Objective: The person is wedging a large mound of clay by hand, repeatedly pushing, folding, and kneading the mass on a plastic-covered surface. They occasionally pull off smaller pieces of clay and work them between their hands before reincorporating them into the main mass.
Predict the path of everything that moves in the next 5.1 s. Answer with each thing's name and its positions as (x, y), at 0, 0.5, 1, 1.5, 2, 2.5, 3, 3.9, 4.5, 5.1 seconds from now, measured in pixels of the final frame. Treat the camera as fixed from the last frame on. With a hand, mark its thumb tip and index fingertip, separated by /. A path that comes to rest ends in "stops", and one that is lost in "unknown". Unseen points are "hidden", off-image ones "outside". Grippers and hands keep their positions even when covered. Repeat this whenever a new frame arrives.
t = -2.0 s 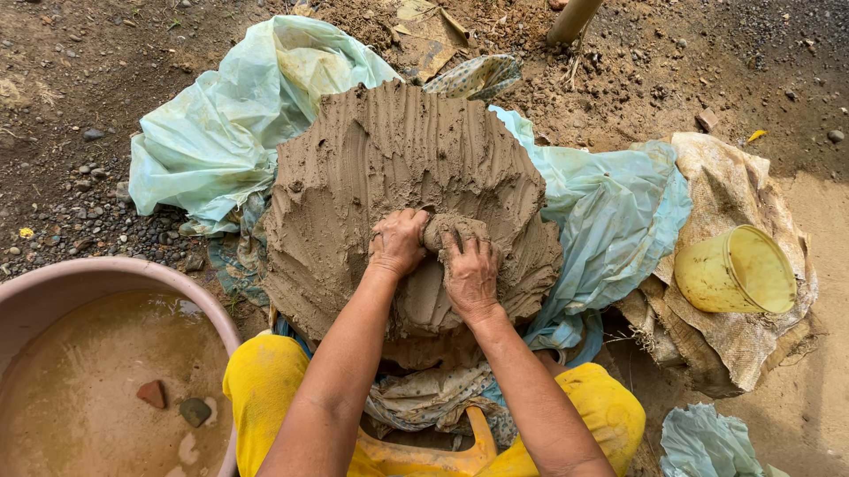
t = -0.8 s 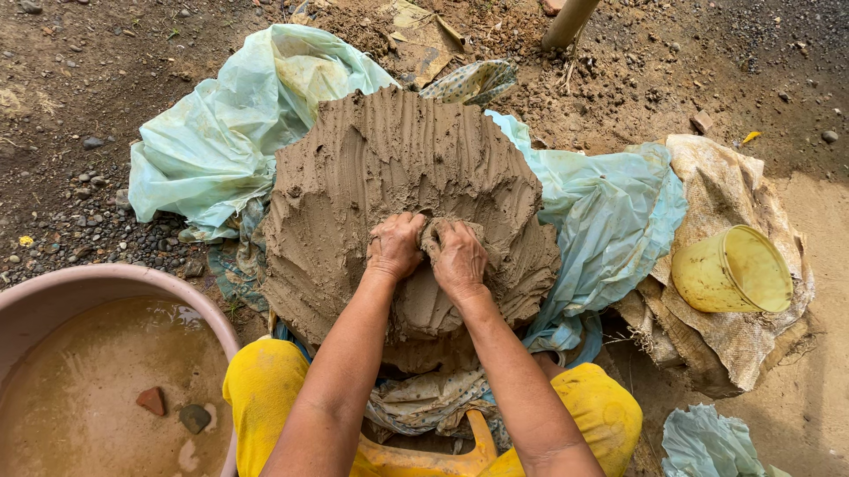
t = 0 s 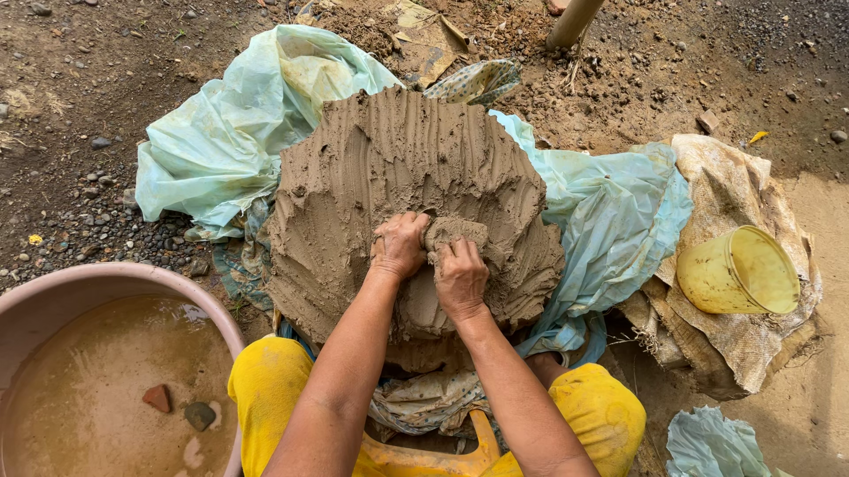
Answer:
small lump of brown clay: (442, 237) (441, 240) (443, 239) (443, 244) (444, 242) (443, 243) (442, 243) (439, 276) (438, 271) (447, 242)
left hand: (427, 243)/(424, 226) (427, 240)/(425, 227) (421, 242)/(422, 224) (412, 249)/(421, 226) (417, 244)/(422, 225) (407, 248)/(419, 227) (421, 238)/(421, 225) (431, 313)/(423, 256) (412, 263)/(429, 245) (415, 240)/(429, 227)
right hand: (444, 244)/(446, 245) (446, 264)/(448, 253) (421, 307)/(431, 300) (580, 229)/(562, 194) (493, 270)/(482, 244) (476, 247)/(478, 234) (466, 390)/(455, 380) (460, 308)/(466, 263) (463, 294)/(481, 252) (480, 267)/(488, 224)

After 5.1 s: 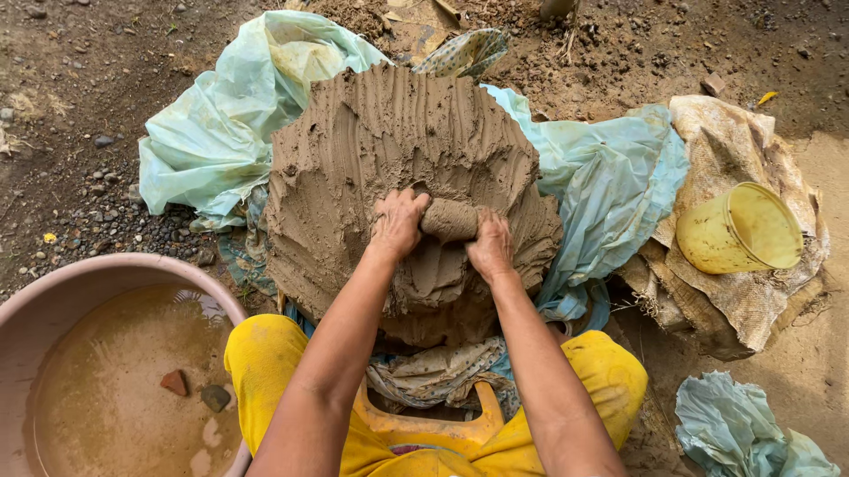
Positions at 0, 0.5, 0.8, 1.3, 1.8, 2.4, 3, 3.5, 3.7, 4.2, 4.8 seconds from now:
small lump of brown clay: (443, 221) (435, 268) (444, 234) (449, 218) (437, 273) (448, 219) (435, 281) (449, 228) (448, 216) (433, 273) (442, 272)
left hand: (410, 221)/(423, 206) (417, 283)/(419, 248) (416, 226)/(423, 213) (415, 221)/(426, 202) (434, 302)/(419, 260) (409, 206)/(420, 206) (433, 316)/(418, 271) (417, 218)/(426, 210) (417, 206)/(423, 196) (439, 311)/(420, 261) (412, 290)/(411, 219)
right hand: (478, 245)/(484, 202) (445, 296)/(475, 253) (468, 257)/(483, 221) (477, 244)/(489, 211) (448, 309)/(472, 267) (487, 217)/(484, 209) (445, 313)/(457, 277) (478, 237)/(475, 213) (480, 217)/(480, 195) (469, 319)/(479, 283) (502, 276)/(509, 266)

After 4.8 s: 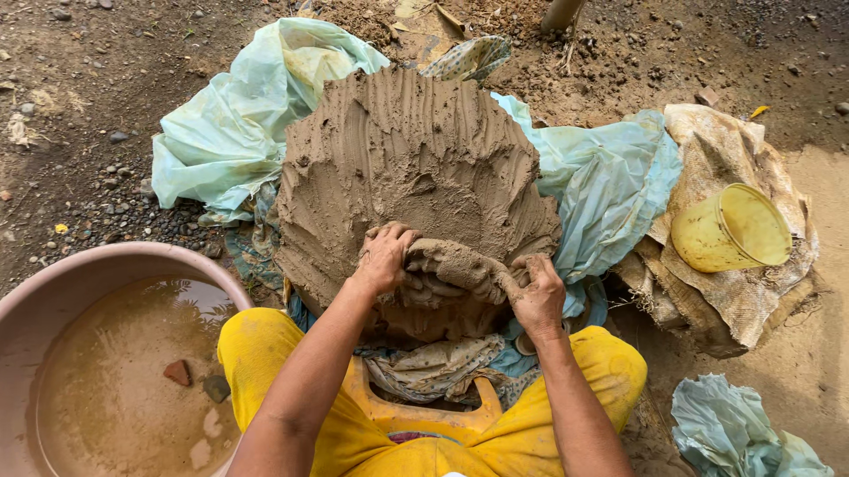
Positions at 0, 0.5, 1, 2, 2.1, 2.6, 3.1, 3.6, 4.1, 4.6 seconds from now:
small lump of brown clay: (448, 266) (448, 252) (438, 256) (448, 247) (452, 241) (449, 246) (441, 297) (434, 247) (452, 253) (449, 235)
left hand: (419, 284)/(419, 215) (421, 249)/(411, 232) (423, 251)/(414, 231) (415, 237)/(417, 210) (446, 263)/(416, 235) (420, 271)/(407, 235) (417, 304)/(397, 281) (476, 255)/(514, 223) (465, 247)/(446, 206) (413, 220)/(440, 199)
right hand: (506, 272)/(513, 262) (498, 265)/(491, 242) (451, 283)/(472, 219) (477, 255)/(496, 223) (484, 243)/(499, 217) (482, 252)/(498, 227) (467, 323)/(497, 299) (440, 301)/(463, 265) (464, 277)/(487, 224) (487, 250)/(485, 213)

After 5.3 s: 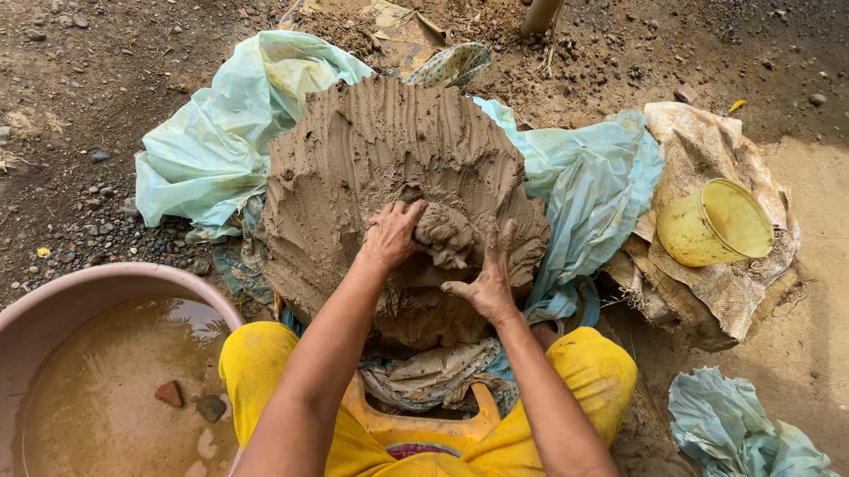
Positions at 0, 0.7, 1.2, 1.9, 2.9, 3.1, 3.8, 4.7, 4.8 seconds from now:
small lump of brown clay: (440, 235) (442, 196) (444, 201) (442, 204) (439, 202) (438, 200) (431, 265) (438, 221) (437, 240)
left hand: (410, 242)/(419, 207) (406, 195)/(408, 197) (400, 206)/(408, 192) (398, 210)/(408, 204) (397, 205)/(408, 188) (402, 203)/(406, 183) (429, 311)/(416, 240) (431, 230)/(421, 194) (438, 246)/(426, 193)
right hand: (441, 294)/(487, 225) (449, 210)/(494, 162) (438, 241)/(436, 236) (421, 257)/(418, 248) (490, 198)/(490, 174) (464, 230)/(474, 203) (433, 310)/(458, 251) (449, 252)/(474, 205) (444, 267)/(473, 218)

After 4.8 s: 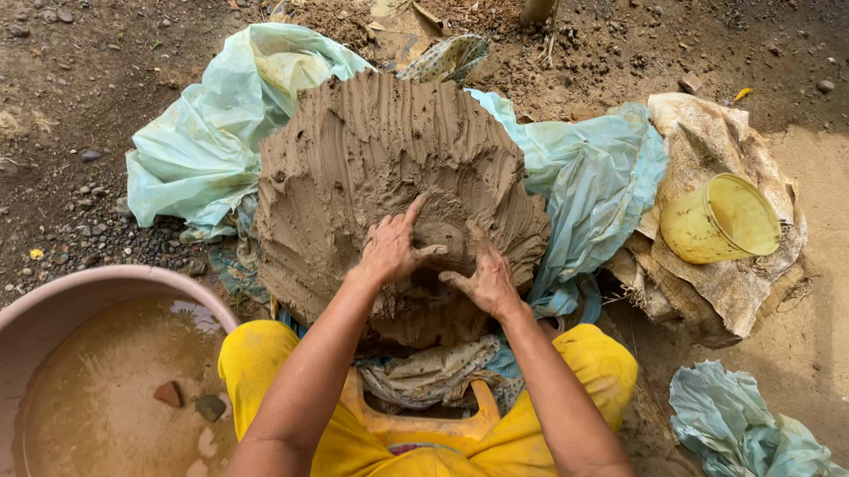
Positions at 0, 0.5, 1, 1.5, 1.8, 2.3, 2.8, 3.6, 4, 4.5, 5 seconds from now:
small lump of brown clay: (436, 241) (441, 249) (446, 230) (432, 239) (432, 241) (432, 247) (429, 236) (424, 252) (438, 255) (433, 235) (434, 220)
left hand: (437, 247)/(425, 193) (430, 233)/(436, 219) (450, 249)/(438, 192) (433, 265)/(380, 231) (383, 240)/(385, 235) (433, 271)/(386, 243) (403, 248)/(385, 232) (461, 305)/(480, 258) (444, 263)/(418, 213) (400, 235)/(410, 202) (415, 242)/(407, 193)
right hand: (444, 269)/(473, 218) (467, 242)/(459, 217) (469, 227)/(470, 199) (476, 231)/(480, 204) (474, 229)/(481, 200) (473, 233)/(476, 204) (472, 225)/(475, 200) (476, 298)/(476, 297) (452, 299)/(459, 229) (475, 249)/(466, 213) (457, 243)/(474, 193)

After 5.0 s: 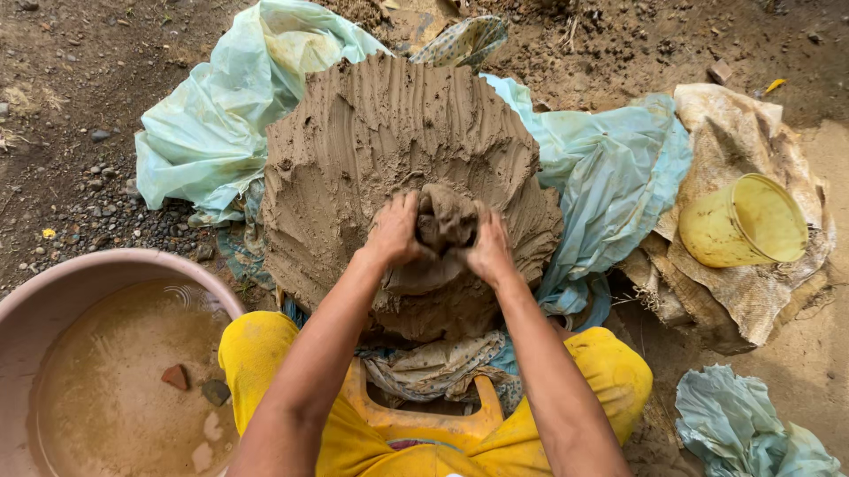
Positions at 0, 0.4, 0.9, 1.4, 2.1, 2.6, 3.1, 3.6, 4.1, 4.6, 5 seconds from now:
small lump of brown clay: (442, 227) (441, 269) (444, 232) (448, 271) (448, 229) (452, 237) (444, 253) (454, 215) (446, 273) (455, 217) (451, 254)
left hand: (421, 249)/(415, 198) (441, 305)/(438, 246) (413, 219)/(423, 208) (447, 307)/(426, 226) (422, 214)/(426, 207) (452, 274)/(433, 208) (420, 248)/(429, 219) (419, 213)/(429, 202) (442, 303)/(431, 249) (429, 210)/(435, 200) (459, 281)/(435, 228)
right hand: (464, 250)/(483, 200) (449, 300)/(476, 248) (481, 223)/(481, 214) (450, 299)/(489, 241) (485, 246)/(489, 210) (455, 268)/(488, 221) (479, 274)/(486, 236) (489, 232)/(491, 206) (457, 304)/(474, 263) (492, 231)/(496, 204) (466, 285)/(496, 246)

